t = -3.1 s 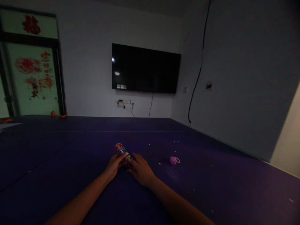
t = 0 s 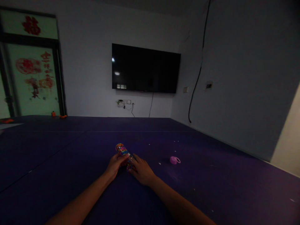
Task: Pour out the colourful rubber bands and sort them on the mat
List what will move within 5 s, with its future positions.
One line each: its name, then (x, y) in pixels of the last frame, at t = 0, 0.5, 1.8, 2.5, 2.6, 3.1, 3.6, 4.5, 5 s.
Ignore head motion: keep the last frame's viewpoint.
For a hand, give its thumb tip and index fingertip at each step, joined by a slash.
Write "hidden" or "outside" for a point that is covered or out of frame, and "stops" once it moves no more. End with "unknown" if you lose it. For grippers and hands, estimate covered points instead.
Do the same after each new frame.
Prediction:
left hand: (129, 155)/(127, 155) (128, 154)/(125, 154) (130, 156)/(128, 154) (125, 152)/(122, 152) (124, 152)/(122, 151) stops
right hand: (129, 172)/(128, 157) (130, 170)/(128, 160) (129, 172)/(128, 157) (130, 170)/(127, 161) (131, 167)/(128, 161) (135, 158)/(133, 166) (134, 159)/(132, 167) (131, 165)/(130, 168) (133, 162)/(131, 167)

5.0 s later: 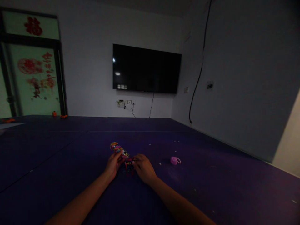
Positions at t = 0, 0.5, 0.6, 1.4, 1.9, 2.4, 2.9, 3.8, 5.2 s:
left hand: (122, 152)/(121, 151) (121, 150)/(120, 151) (121, 151)/(121, 151) (130, 156)/(127, 152) (127, 153)/(125, 151) (125, 152)/(122, 150) (123, 151)/(121, 151) (128, 154)/(127, 153) (126, 152)/(123, 150)
right hand: (133, 162)/(131, 167) (128, 176)/(125, 173) (129, 172)/(126, 168) (128, 173)/(129, 156) (129, 172)/(128, 159) (131, 166)/(129, 163) (133, 161)/(132, 166) (128, 171)/(127, 157) (130, 168)/(128, 164)

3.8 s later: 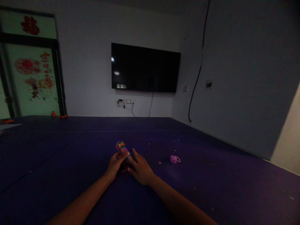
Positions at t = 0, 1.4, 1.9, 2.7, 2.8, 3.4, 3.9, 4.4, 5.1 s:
right hand: (128, 171)/(127, 156) (130, 168)/(128, 163) (132, 169)/(130, 170) (125, 181)/(132, 174) (127, 177)/(133, 171) (128, 170)/(127, 163) (127, 173)/(126, 156) (127, 174)/(127, 155) (128, 173)/(126, 160)

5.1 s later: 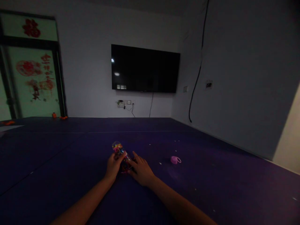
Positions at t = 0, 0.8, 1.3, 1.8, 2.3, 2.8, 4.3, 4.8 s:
left hand: (125, 153)/(123, 153) (125, 152)/(121, 151) (125, 152)/(122, 152) (126, 153)/(126, 153) (130, 157)/(128, 154) (126, 153)/(123, 153) (122, 151)/(122, 153) (129, 155)/(127, 154)
right hand: (128, 173)/(126, 161) (133, 161)/(131, 165) (133, 162)/(131, 164) (127, 175)/(127, 156) (127, 174)/(128, 156) (127, 173)/(126, 161) (130, 174)/(125, 159) (128, 175)/(127, 155)

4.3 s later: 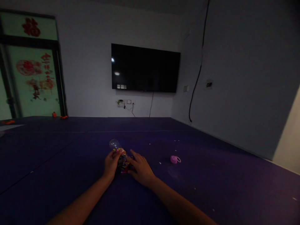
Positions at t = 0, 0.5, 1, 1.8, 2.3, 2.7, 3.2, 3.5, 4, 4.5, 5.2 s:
clear plastic bottle: (119, 151) (125, 152) (122, 152) (117, 149) (120, 148) (119, 148) (116, 148) (118, 148) (119, 149) (118, 148) (148, 145)
bunch of colourful rubber bands: (123, 162) (126, 163) (125, 164) (124, 164) (126, 164) (125, 165) (125, 165) (125, 164) (125, 165) (126, 164) (134, 164)
left hand: (122, 151)/(122, 152) (129, 155)/(127, 153) (127, 153)/(125, 153) (122, 150)/(119, 148) (123, 151)/(118, 144) (123, 151)/(119, 145) (121, 150)/(117, 146) (122, 151)/(117, 144) (123, 151)/(118, 146) (123, 150)/(119, 146) (136, 182)/(136, 156)
right hand: (130, 173)/(125, 158) (128, 174)/(127, 154) (125, 174)/(127, 157) (127, 171)/(127, 160) (131, 164)/(132, 166) (131, 167)/(127, 161) (131, 168)/(127, 159) (131, 168)/(128, 161) (131, 168)/(127, 160) (132, 165)/(129, 154) (149, 144)/(150, 142)

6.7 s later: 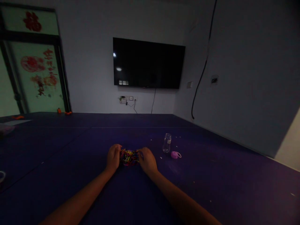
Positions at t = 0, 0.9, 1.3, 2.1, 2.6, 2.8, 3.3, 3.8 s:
left hand: (119, 145)/(122, 151) (125, 164)/(128, 161) (127, 168)/(127, 159) (127, 169)/(127, 161) (127, 173)/(129, 166) (126, 170)/(126, 171) (122, 164)/(122, 160) (126, 172)/(128, 170)
right hand: (140, 152)/(137, 151) (133, 162)/(130, 163) (131, 164)/(129, 157) (130, 165)/(128, 164) (138, 161)/(136, 165) (139, 161)/(137, 164) (143, 157)/(139, 160) (133, 165)/(132, 168)

